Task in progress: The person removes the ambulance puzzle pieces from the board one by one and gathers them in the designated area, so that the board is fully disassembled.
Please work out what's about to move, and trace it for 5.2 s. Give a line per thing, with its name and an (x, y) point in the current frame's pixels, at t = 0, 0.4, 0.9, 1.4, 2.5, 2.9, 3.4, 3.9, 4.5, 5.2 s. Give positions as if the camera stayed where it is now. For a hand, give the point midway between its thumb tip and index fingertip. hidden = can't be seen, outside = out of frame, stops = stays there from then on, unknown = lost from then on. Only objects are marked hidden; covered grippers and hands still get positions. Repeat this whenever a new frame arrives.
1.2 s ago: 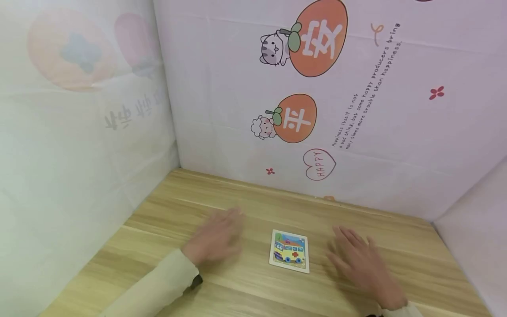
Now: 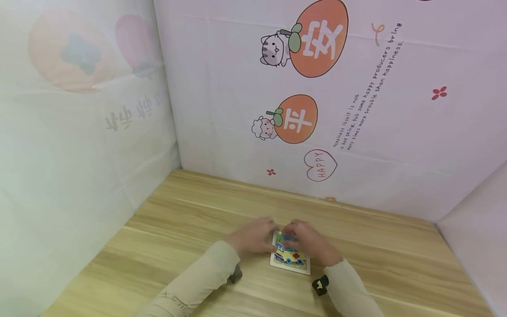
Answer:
green puzzle piece: (281, 240) (281, 240) (282, 240) (282, 240) (280, 237) (296, 231) (327, 233) (327, 232) (326, 234) hidden
right hand: (287, 241) (287, 241) (288, 240) (290, 239) (288, 233) (304, 228) (335, 228) (336, 228) (334, 230) (310, 237)

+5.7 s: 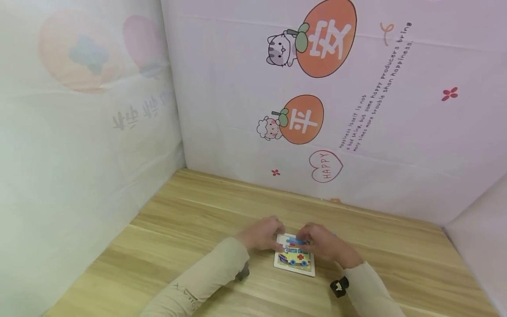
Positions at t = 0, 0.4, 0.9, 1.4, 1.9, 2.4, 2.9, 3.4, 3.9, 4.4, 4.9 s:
blue puzzle piece with red spot: (295, 242) (295, 242) (294, 242) (294, 241) (294, 240) (296, 239) (322, 238) (349, 235) (352, 240) stops
right hand: (302, 246) (301, 245) (303, 245) (303, 243) (304, 240) (307, 235) (330, 237) (357, 234) (362, 237) (360, 237) (352, 236)

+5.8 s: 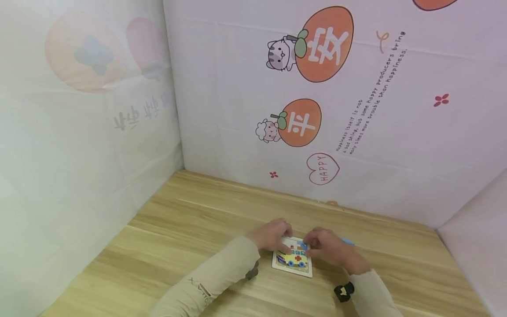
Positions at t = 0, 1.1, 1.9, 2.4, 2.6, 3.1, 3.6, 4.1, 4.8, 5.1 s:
light blue corner puzzle piece: (303, 247) (303, 246) (307, 243) (336, 241) (357, 240) (368, 246) stops
left hand: (296, 245) (305, 249) (304, 249) (304, 249) (304, 249) (304, 249) (305, 248) (305, 248) (291, 249) (285, 250)
right hand: (308, 249) (310, 250) (315, 239) (342, 238) (362, 237) (375, 241) (370, 242) (368, 238) (312, 241) (297, 246)

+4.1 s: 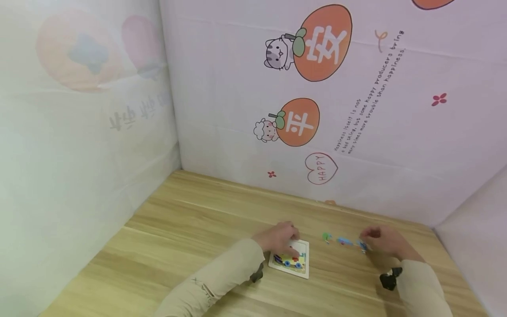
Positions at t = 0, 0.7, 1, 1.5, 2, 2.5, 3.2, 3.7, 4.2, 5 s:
ambulance windshield puzzle piece: hidden (279, 251) (279, 251) (280, 251) (280, 250) (280, 250) (282, 249) (299, 245) (329, 250) (330, 253)
left hand: (303, 248) (290, 249) (283, 250) stops
right hand: (366, 238) (310, 241) (295, 246) (287, 255) (287, 255) (288, 254) (289, 246) (307, 244) (336, 248) (337, 251)

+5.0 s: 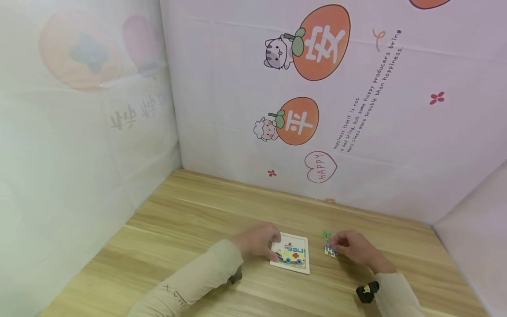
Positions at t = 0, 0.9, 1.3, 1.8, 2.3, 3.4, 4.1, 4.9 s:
yellow puzzle piece with blue window: (289, 252) (289, 252) (289, 252) (289, 251) (290, 250) (308, 250) (350, 254) (346, 256)
right hand: (336, 249) (307, 247) (300, 247) (299, 250) (300, 248) (317, 242) (356, 247) (351, 249)

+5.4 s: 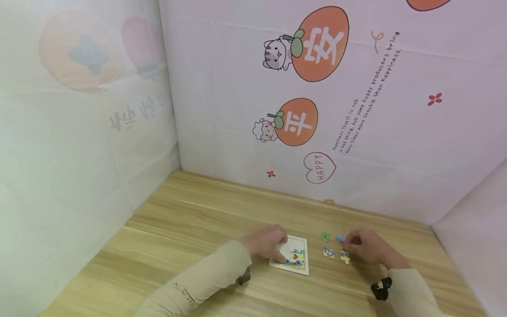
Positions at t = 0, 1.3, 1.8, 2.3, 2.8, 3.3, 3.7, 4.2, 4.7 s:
puzzle piece with red cross: (299, 255) (299, 255) (298, 254) (299, 253) (311, 250) (355, 254) (367, 259) stops
left hand: (291, 253) (301, 255) (301, 255) (300, 255) (300, 255) (301, 255) (301, 255) (301, 255) (299, 250)
right hand: (350, 247) (305, 255) (305, 255) (304, 251) (317, 245) (360, 250) (373, 256) (370, 256) (359, 251)

